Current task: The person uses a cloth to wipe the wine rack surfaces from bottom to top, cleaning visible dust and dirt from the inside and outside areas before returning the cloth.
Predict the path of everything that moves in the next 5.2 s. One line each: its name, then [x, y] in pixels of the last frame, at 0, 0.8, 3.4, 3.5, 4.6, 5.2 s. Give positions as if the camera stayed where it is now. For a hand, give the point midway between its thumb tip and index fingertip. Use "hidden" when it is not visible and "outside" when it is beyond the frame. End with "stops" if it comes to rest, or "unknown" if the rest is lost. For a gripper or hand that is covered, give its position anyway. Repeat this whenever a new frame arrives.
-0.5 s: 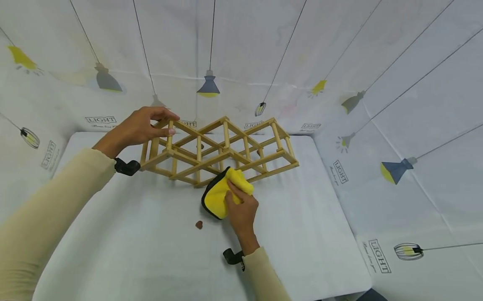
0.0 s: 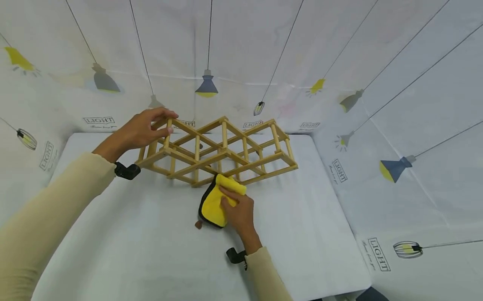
yellow cloth with black trim: [232, 189] [250, 185] [244, 192] [234, 194] [200, 184] [214, 170]

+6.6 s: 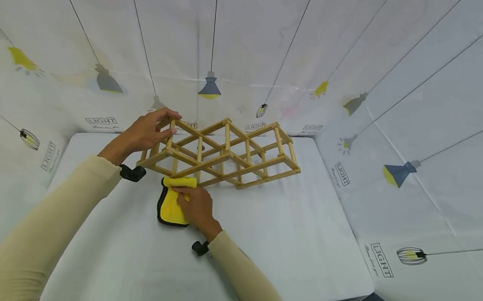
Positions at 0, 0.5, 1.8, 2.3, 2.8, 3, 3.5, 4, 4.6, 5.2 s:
yellow cloth with black trim: [174, 200] [175, 199] [187, 196] [181, 200] [168, 207] [183, 205] [178, 200] [178, 201] [185, 203] [195, 207]
right hand: [182, 191] [186, 189] [197, 183] [192, 187] [182, 195] [196, 192] [188, 186] [189, 186] [196, 187] [207, 191]

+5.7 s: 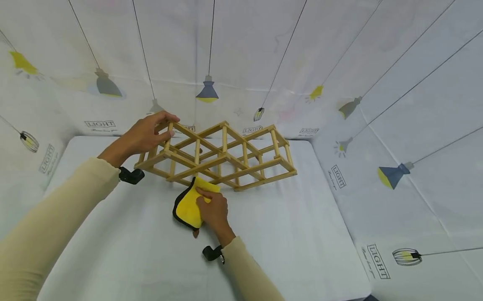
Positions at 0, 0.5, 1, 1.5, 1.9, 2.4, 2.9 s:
yellow cloth with black trim: [192, 201] [190, 204] [189, 200] [206, 195] [223, 195] [238, 197] [257, 197]
right hand: [204, 191] [201, 193] [202, 190] [217, 186] [235, 187] [248, 188] [260, 190]

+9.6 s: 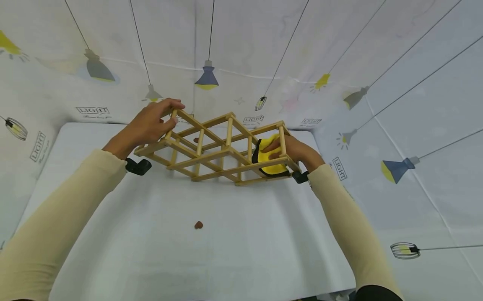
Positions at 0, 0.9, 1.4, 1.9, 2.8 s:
yellow cloth with black trim: [272, 156] [264, 155] [270, 156] [286, 150] [305, 140]
right hand: [270, 152] [263, 154] [272, 152] [294, 144] [314, 136]

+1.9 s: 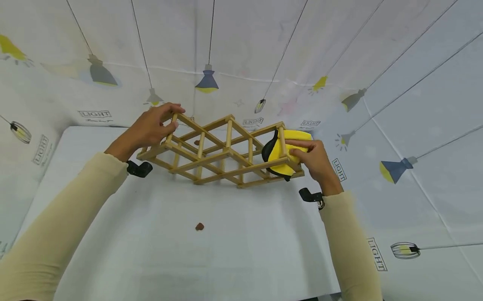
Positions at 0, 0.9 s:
yellow cloth with black trim: [285, 151] [304, 141]
right hand: [293, 145] [313, 137]

